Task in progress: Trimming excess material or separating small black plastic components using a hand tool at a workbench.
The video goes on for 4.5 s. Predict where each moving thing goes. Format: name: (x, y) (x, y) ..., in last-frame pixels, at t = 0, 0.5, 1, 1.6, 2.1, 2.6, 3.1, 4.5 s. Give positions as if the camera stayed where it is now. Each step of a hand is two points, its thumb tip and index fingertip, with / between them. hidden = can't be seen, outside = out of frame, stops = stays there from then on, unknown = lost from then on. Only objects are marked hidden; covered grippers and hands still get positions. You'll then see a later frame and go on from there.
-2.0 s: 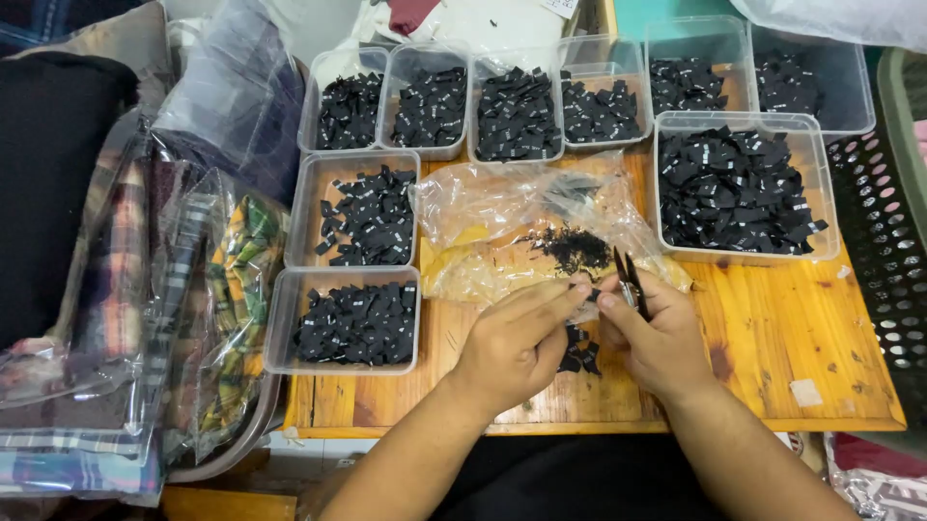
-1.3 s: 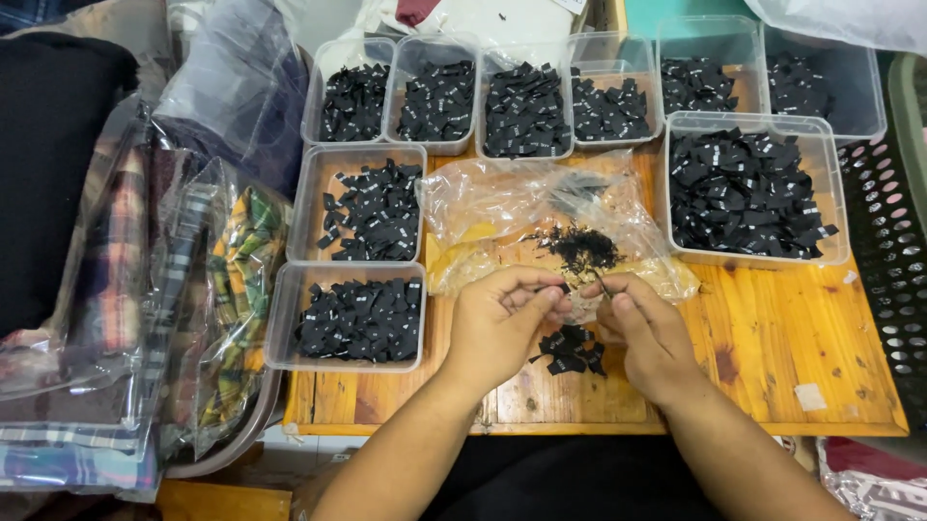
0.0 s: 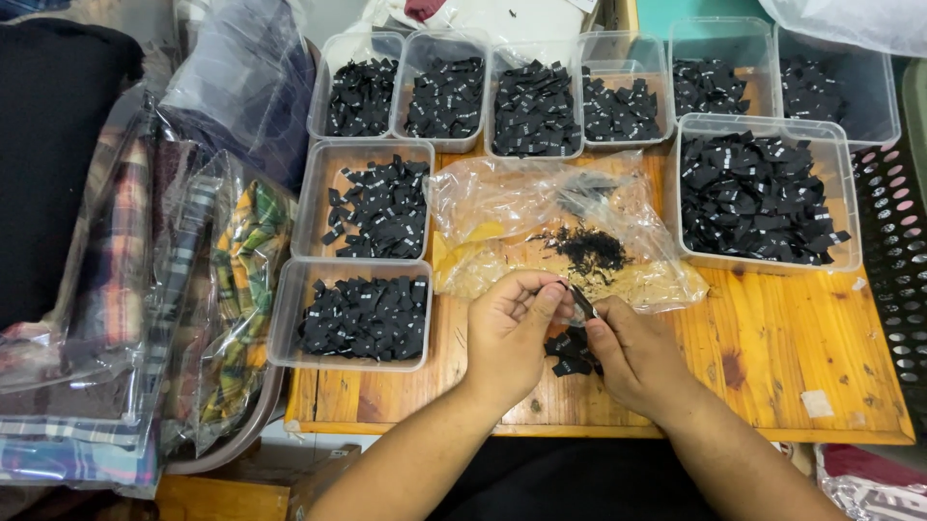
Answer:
black thread snips: (582, 302) (582, 304) (583, 305) (579, 298) (582, 294) (581, 298) (581, 298) (635, 303)
small black label: (563, 285) (564, 288) (567, 289) (565, 284) (566, 283) (564, 282) (564, 282) (593, 310)
left hand: (556, 287)/(563, 284) (561, 290)/(566, 287) (565, 291)/(569, 285) (560, 286)/(566, 283) (562, 288)/(568, 281) (558, 288)/(565, 283) (560, 287)/(565, 283) (596, 320)/(586, 282)
right hand: (594, 322)/(583, 329) (592, 324)/(584, 329) (593, 322)/(585, 330) (593, 312)/(583, 325) (599, 309)/(584, 324) (595, 315)/(581, 322) (595, 316)/(583, 326) (606, 305)/(599, 306)

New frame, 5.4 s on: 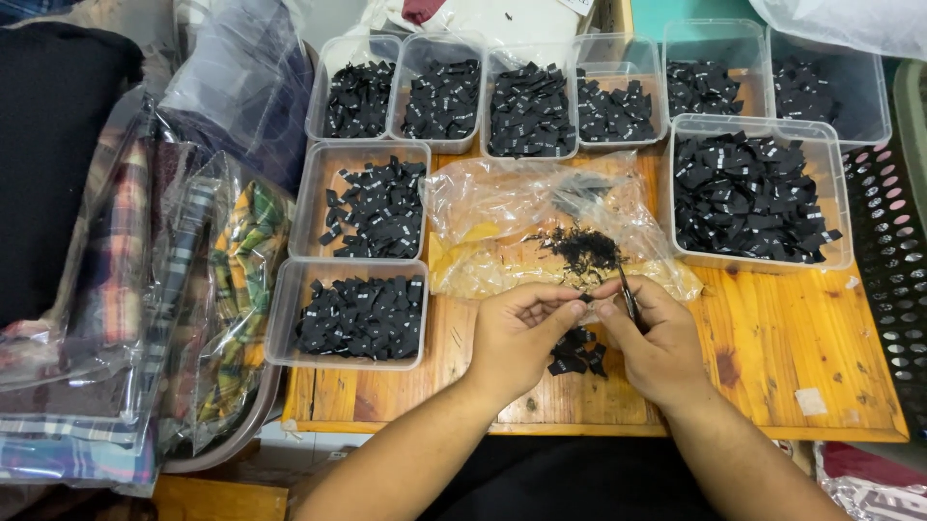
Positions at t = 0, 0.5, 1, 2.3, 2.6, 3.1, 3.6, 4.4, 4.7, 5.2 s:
black thread snips: (630, 301) (631, 300) (603, 299) (580, 304) stops
small black label: (587, 298) (591, 305) (559, 281) (564, 291) (564, 288) stops
left hand: (582, 304)/(579, 293) (586, 306)/(586, 289) (555, 287)/(558, 278) (560, 296)/(562, 286) stops
right hand: (604, 308)/(594, 295) (600, 308)/(596, 304) (619, 306)/(587, 324) (594, 312)/(582, 334) (591, 313)/(583, 332) (600, 306)/(587, 342) (594, 308)/(582, 333) (593, 310)/(582, 330) (594, 308)/(587, 334) (593, 310)/(580, 327)

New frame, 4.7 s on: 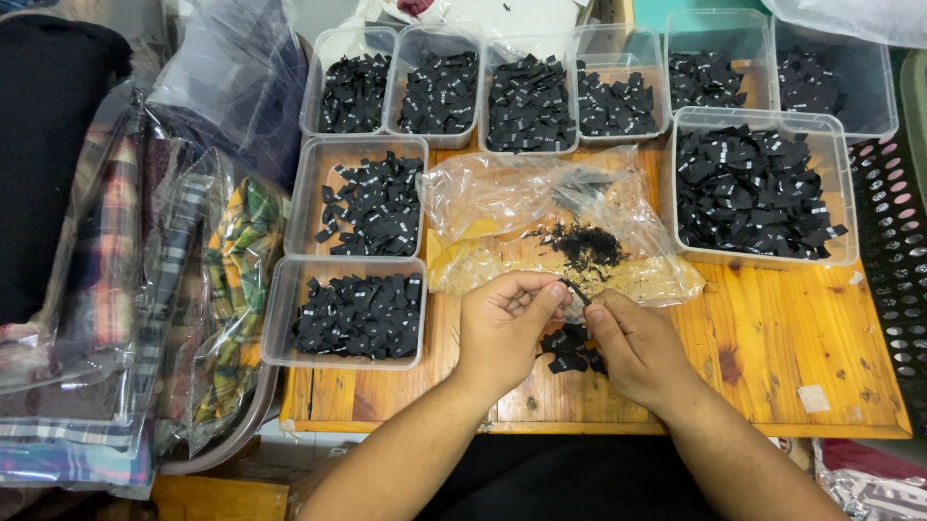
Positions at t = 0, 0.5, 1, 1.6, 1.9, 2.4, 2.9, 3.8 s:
black thread snips: (579, 295) (578, 296) (578, 296) (582, 290) (580, 293) (580, 295) (590, 283) (619, 297)
small black label: (562, 282) (562, 281) (564, 283) (565, 282) (566, 284) (566, 285) (558, 278) (536, 264)
left hand: (559, 288)/(563, 280) (559, 289)/(564, 283) (561, 288)/(565, 282) (561, 286)/(565, 284) (562, 288)/(566, 284) (563, 292)/(567, 286) (552, 291)/(559, 275) (493, 255)/(544, 254)
right hand: (595, 306)/(588, 332) (594, 308)/(581, 325) (590, 308)/(580, 323) (599, 303)/(584, 330) (596, 306)/(584, 326) (595, 307)/(583, 324) (607, 300)/(586, 316) (601, 293)/(603, 266)

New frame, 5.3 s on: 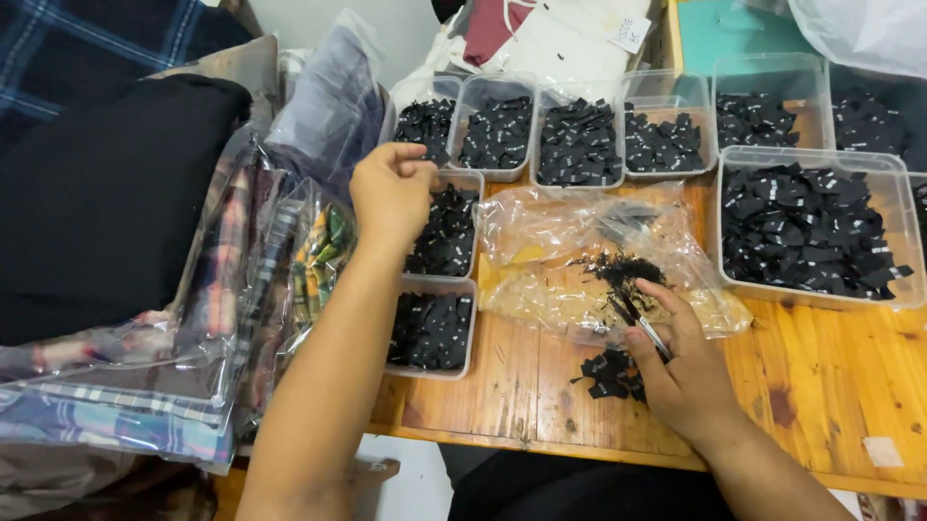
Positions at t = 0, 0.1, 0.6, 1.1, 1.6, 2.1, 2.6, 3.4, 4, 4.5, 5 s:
black thread snips: (643, 327) (645, 328) (645, 326) (652, 327) (641, 318) (667, 333) (671, 333) (628, 334) (624, 337) stops
small black label: hidden hidden hidden hidden hidden (626, 336) (620, 340) (609, 322) stops
left hand: (422, 171)/(426, 154) (419, 156)/(422, 154) (436, 161)/(435, 152) (585, 400)/(587, 377) (580, 358)/(583, 357) (614, 349)/(616, 342) (629, 368)/(629, 324) (608, 329)/(613, 325) stops
right hand: (631, 330)/(638, 285) (632, 332)/(638, 286) (632, 337)/(635, 289) (647, 337)/(643, 293) (646, 339)/(644, 306) (637, 349)/(631, 339) (637, 343)/(635, 343) (643, 354)/(629, 367) (635, 356)/(621, 355) (634, 354)/(626, 358) (633, 348)/(629, 359)

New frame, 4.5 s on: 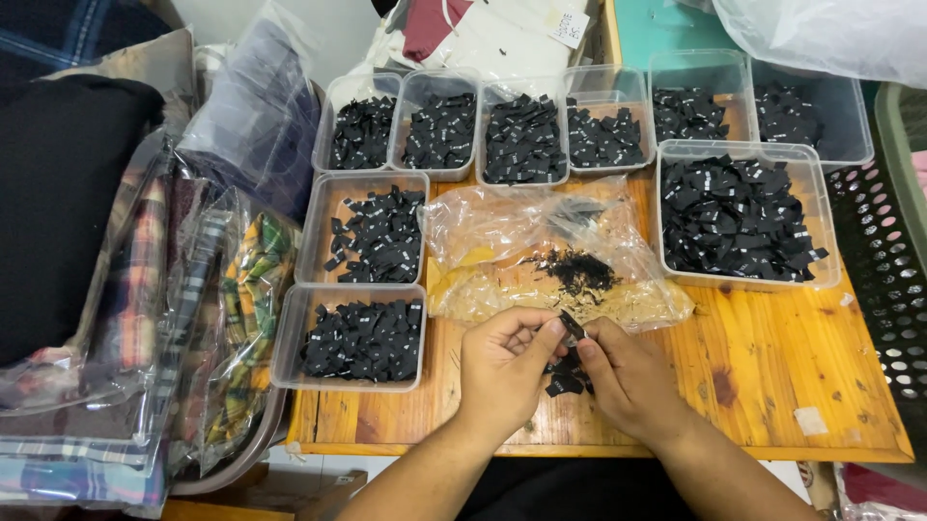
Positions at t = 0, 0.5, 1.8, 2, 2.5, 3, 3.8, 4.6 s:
black thread snips: (574, 327) (572, 323) (605, 314) (607, 313) (598, 339) (614, 330) (620, 319) (573, 317)
small black label: (562, 317) (559, 313) (554, 301) (550, 303) (566, 314) (573, 335) (573, 318) (555, 314)
left hand: (562, 325)/(565, 323) (558, 321)/(562, 321) (549, 311)/(556, 297) (537, 311)/(554, 293) (542, 322)/(566, 300) (567, 338)/(578, 289) (566, 325)/(570, 310) (552, 317)/(555, 314)
right hand: (585, 345)/(578, 350) (584, 340)/(581, 350) (618, 320)/(595, 346) (621, 322)/(596, 341) (562, 346)/(573, 313) (583, 326)/(579, 316) (580, 320)/(577, 311) (585, 334)/(573, 344)

